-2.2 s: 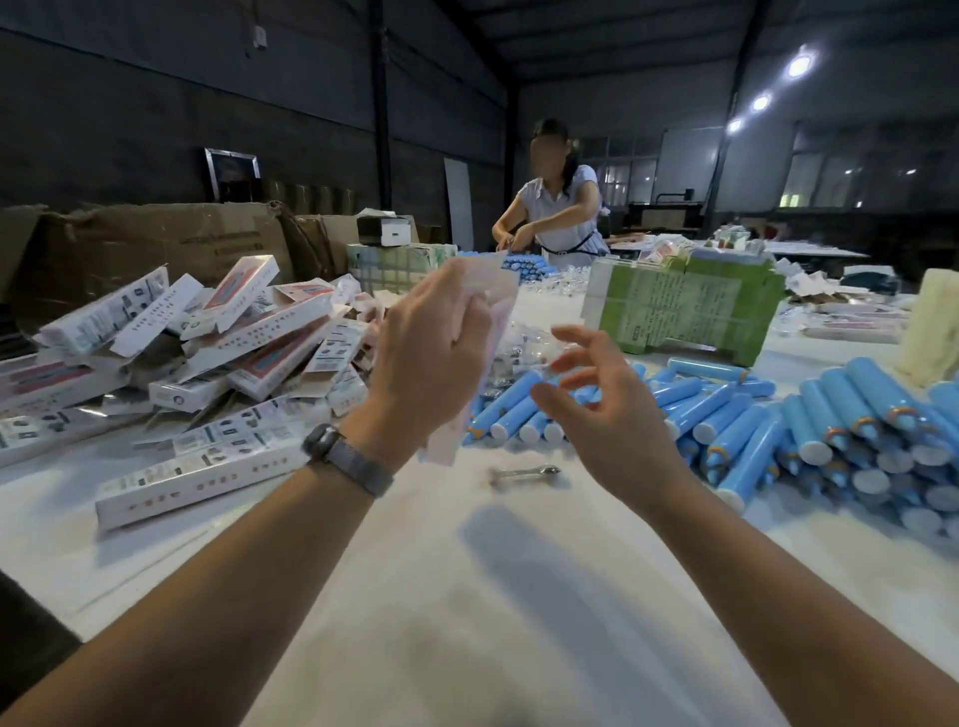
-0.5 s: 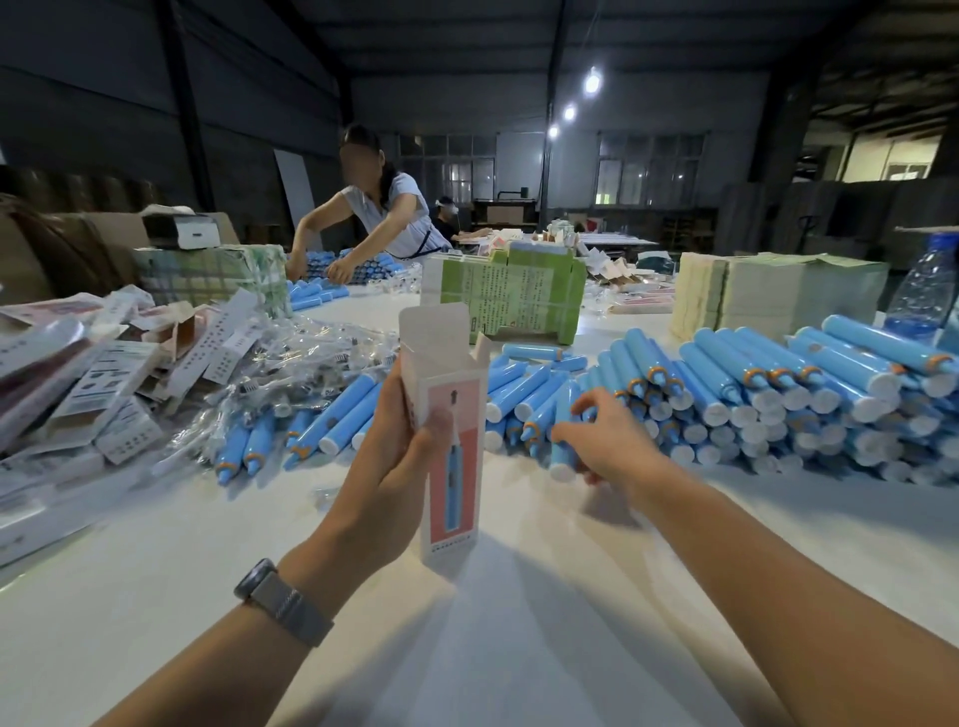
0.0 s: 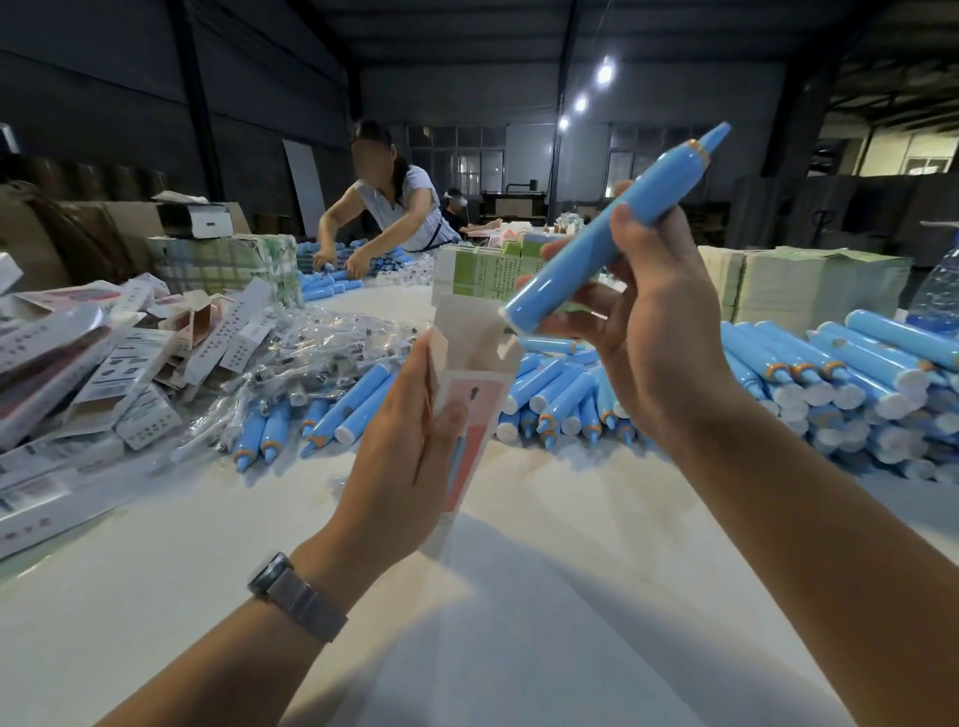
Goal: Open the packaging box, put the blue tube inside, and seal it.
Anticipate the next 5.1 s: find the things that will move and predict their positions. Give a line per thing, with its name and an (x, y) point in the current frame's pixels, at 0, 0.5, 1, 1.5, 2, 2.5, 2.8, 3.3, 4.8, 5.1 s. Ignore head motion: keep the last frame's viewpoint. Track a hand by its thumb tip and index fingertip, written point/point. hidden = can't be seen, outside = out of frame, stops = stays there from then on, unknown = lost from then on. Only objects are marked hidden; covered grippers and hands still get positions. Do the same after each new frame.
white and pink toothbrush box: (468, 420) (466, 422) (451, 418) (369, 369) (322, 354) (422, 402) (449, 407) (458, 439) (459, 458) (464, 461)
blue toothbrush handle tube: (611, 232) (539, 291) (480, 345) hidden hidden hidden hidden hidden hidden hidden
brush head in clear wrapper: hidden hidden hidden hidden hidden (489, 285) (469, 347) hidden hidden hidden
left hand: (456, 397)/(441, 324) (462, 397)/(460, 339) (446, 399)/(428, 340) (359, 358)/(321, 311) (328, 355)/(285, 312) (420, 401)/(400, 379) (445, 414)/(435, 375) (443, 398)/(410, 339) (446, 402)/(426, 360) (455, 404)/(457, 364)
right hand: (610, 216)/(600, 206) (513, 298)/(598, 169) (482, 350)/(499, 297) (462, 389)/(447, 364) (387, 483)/(381, 478) (481, 301)/(518, 232) (442, 351)/(468, 330) (457, 385)/(451, 331) (467, 401)/(473, 360) (479, 360)/(481, 372)

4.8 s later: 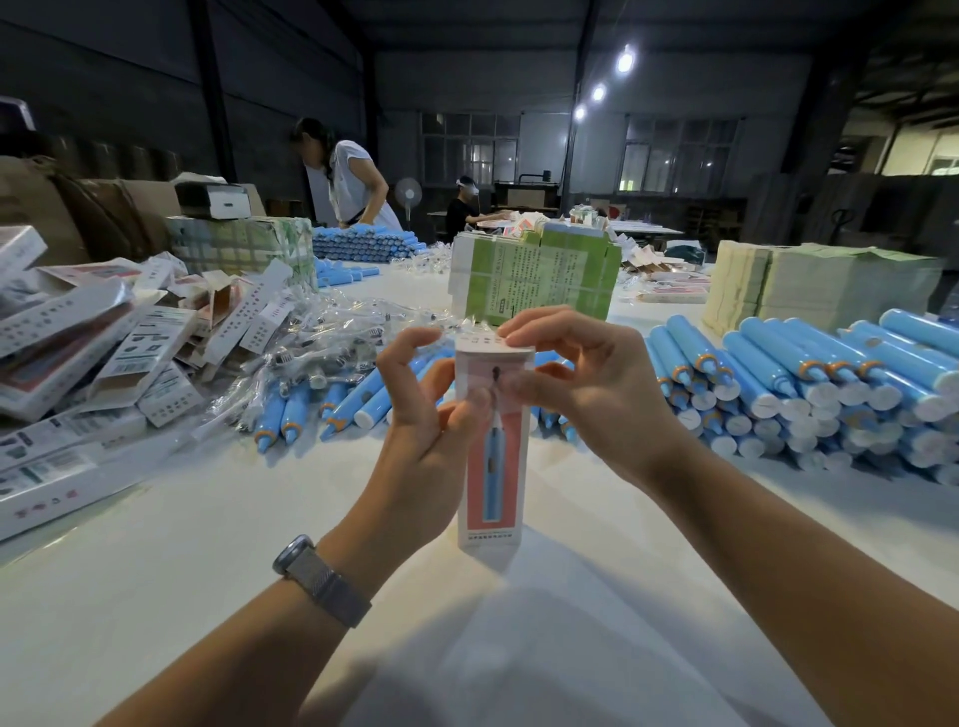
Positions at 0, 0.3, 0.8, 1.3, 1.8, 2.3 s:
left hand: (479, 388)/(464, 343) (488, 390)/(495, 349) (483, 349)/(489, 356) (491, 347)/(488, 357) (495, 326)/(484, 343) (499, 338)/(493, 320)
right hand: (502, 387)/(509, 345) (517, 345)/(517, 358) (496, 357)/(501, 350) (511, 352)/(507, 347) (517, 332)/(508, 333) (521, 336)/(509, 335)

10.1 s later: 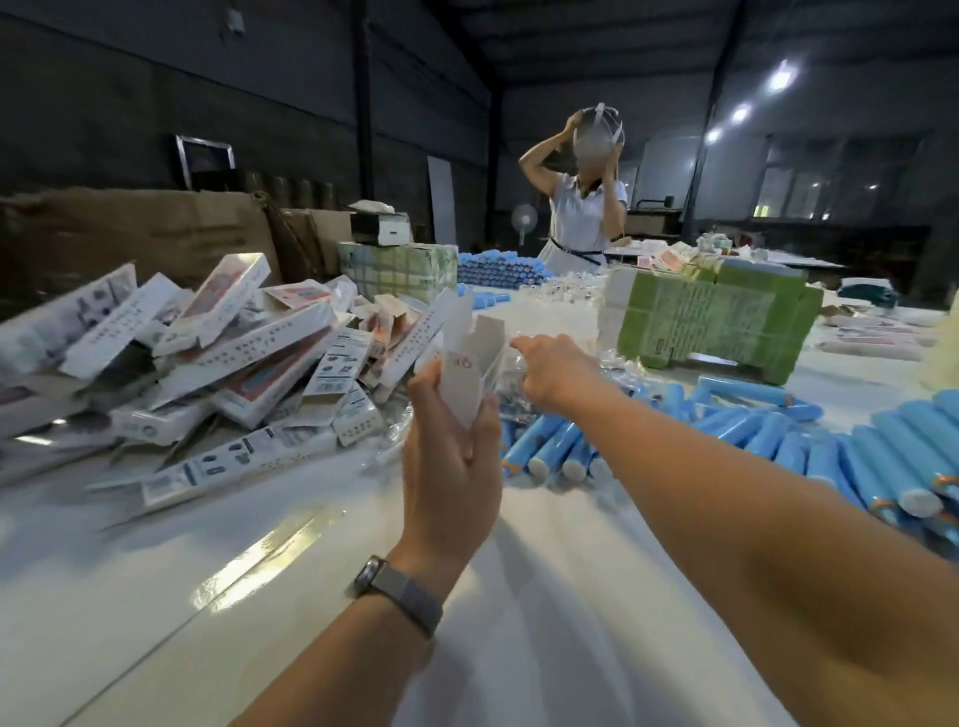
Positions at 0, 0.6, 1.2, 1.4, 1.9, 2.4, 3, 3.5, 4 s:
white and pink toothbrush box: (468, 393) (515, 401) (674, 454) (741, 467) (740, 467) (752, 536) (759, 559) (755, 582) (766, 576)
brush head in clear wrapper: hidden (553, 368) (759, 385) (808, 388) hidden hidden hidden hidden hidden
left hand: (490, 393)/(463, 371) (540, 413)/(512, 391) (687, 466)/(678, 458) (760, 474)/(766, 477) (772, 488)/(752, 487) (735, 472)/(719, 391) (752, 476)/(768, 429) (754, 475)/(740, 419) (771, 487)/(775, 439)
right hand: (531, 371)/(514, 346) (554, 361)/(553, 305) (752, 383)/(818, 332) (802, 401)/(825, 355) (793, 434)/(758, 434) (754, 463)/(816, 378) (768, 473)/(795, 435) (771, 464)/(816, 420) (782, 453)/(776, 445)

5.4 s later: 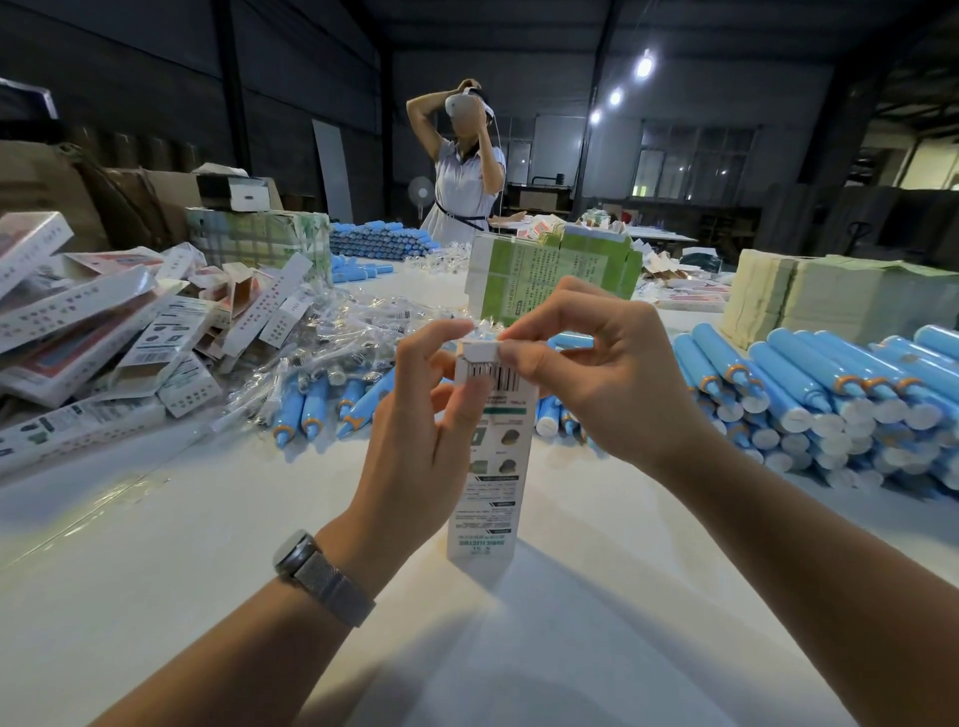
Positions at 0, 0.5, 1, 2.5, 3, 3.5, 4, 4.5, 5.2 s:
white and pink toothbrush box: (490, 453) (490, 458) (489, 461) hidden hidden outside hidden hidden hidden
white and pink toothbrush box: (163, 340) (163, 340) (163, 340) hidden hidden hidden (176, 332) (258, 298) (487, 384)
left hand: (483, 370)/(477, 326) (489, 375)/(477, 335) (482, 372)/(470, 351) unknown

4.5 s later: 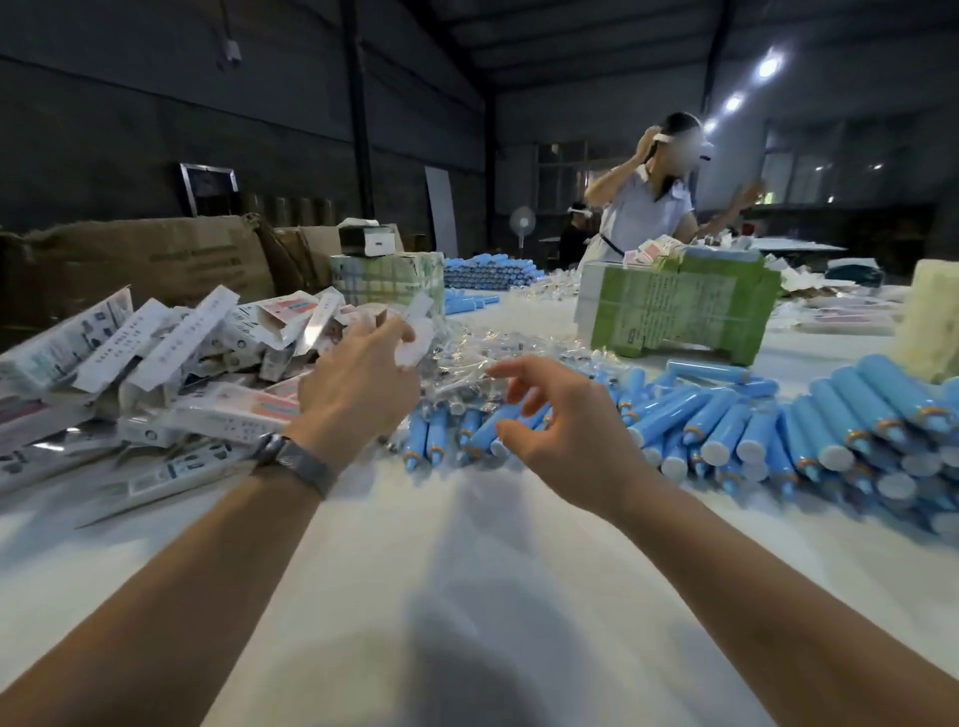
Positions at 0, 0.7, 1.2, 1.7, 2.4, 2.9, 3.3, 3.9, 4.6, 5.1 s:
white and pink toothbrush box: (397, 337) (610, 426) (616, 450) (584, 468) (586, 474) (578, 471) (562, 456) (462, 386) (436, 391) (475, 396)
blue toothbrush handle tube: hidden hidden (722, 412) (721, 375) (718, 239) (674, 286) (591, 359) (477, 353) hidden hidden
brush head in clear wrapper: hidden hidden hidden hidden hidden hidden hidden hidden (474, 374) (616, 250)
left hand: (401, 367)/(414, 334) (634, 459)/(610, 404) (660, 501)/(624, 413) (589, 426)/(596, 407) (597, 430)/(575, 417) (585, 428)/(561, 423) (575, 415)/(554, 413) (484, 384)/(456, 385) (456, 388)/(423, 376) (496, 398)/(471, 389)
right hand: (501, 422)/(482, 371) (686, 325)/(654, 328) (713, 443)/(709, 437) (705, 396)/(711, 382) (729, 221)/(759, 158) (660, 285)/(754, 135) (596, 359)/(612, 312) (548, 364)/(534, 343) (494, 376)/(478, 366) (626, 262)/(615, 222)

